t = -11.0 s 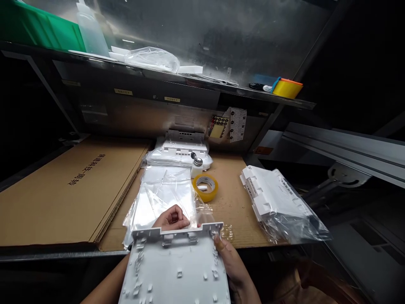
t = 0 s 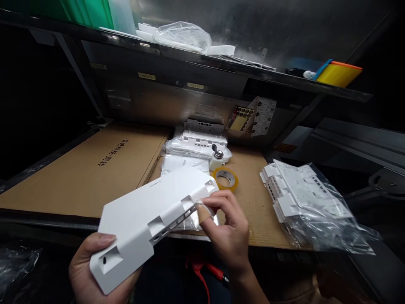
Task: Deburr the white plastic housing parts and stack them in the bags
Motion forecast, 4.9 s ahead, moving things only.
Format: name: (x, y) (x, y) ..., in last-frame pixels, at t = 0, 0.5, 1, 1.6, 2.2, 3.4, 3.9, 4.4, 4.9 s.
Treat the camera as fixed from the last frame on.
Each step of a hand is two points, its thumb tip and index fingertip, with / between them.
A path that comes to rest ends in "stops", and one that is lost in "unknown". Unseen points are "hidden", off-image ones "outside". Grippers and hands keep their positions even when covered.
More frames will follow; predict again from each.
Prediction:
white plastic housing: (152, 218) (161, 216) (157, 213) (161, 211) (158, 208) (178, 219) (186, 220) (198, 223) (213, 212)
small white wipe: (201, 205) (190, 212) (158, 233) (171, 220) (127, 254) (237, 201) (260, 199) (263, 205) (290, 225)
left hand: (113, 236)/(117, 204) (122, 233)/(126, 203) (128, 229)/(121, 201) (129, 227)/(132, 197) (133, 226)/(146, 199) unknown
right hand: (202, 207)/(200, 205) (192, 211)/(188, 209) (166, 233)/(161, 230) (173, 225)/(167, 223) (135, 263)/(122, 261) (237, 201)/(228, 197) (260, 201)/(255, 197) (267, 203)/(263, 203) (294, 223)/(282, 217)

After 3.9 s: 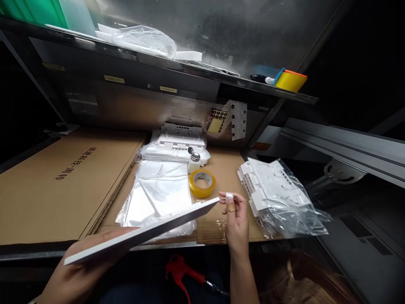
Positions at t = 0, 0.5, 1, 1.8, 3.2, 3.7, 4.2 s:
white plastic housing: (155, 229) (164, 230) (177, 217) (167, 202) hidden hidden hidden
small white wipe: (230, 198) (233, 202) (253, 217) (149, 254) (217, 204) (219, 192) (221, 193)
right hand: (229, 199)/(226, 196) (234, 201)/(232, 201) (251, 217)/(243, 212) (144, 261)/(136, 258) (223, 212)/(221, 208) (231, 199)/(230, 193) (225, 198)/(222, 193)

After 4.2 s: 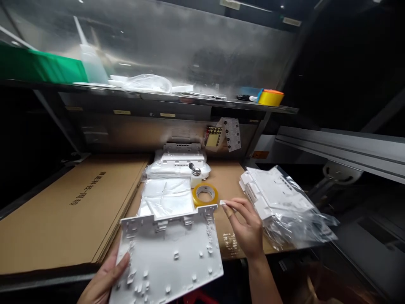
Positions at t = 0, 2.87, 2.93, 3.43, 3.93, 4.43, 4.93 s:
white plastic housing: hidden hidden hidden hidden (168, 273) (253, 263) (241, 255)
small white wipe: (223, 203) (203, 195) stops
red air blow gun: (197, 298) hidden hidden (230, 239) (230, 205) stops

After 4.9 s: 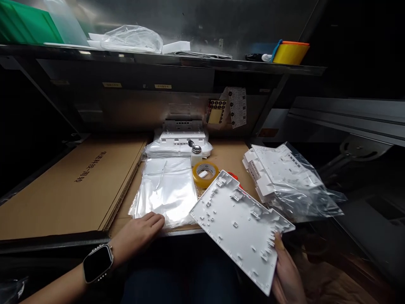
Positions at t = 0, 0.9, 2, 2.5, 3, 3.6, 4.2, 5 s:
white plastic housing: (240, 228) (157, 258) (166, 254) (168, 260) (160, 262) (158, 259) (160, 268) (153, 266)
left hand: (158, 227)/(162, 229) (188, 213)/(178, 202) (187, 211)/(183, 205) (186, 221)/(184, 203) (185, 214)/(179, 203) (177, 207)/(180, 213) (181, 205)/(179, 203) (185, 217)/(177, 211)
right hand: (274, 233)/(262, 226) (200, 225)/(186, 225) (203, 219)/(192, 218) (204, 224)/(194, 217) (197, 226)/(188, 217) (196, 222)/(187, 214) (197, 227)/(189, 220) (190, 224)/(182, 220)

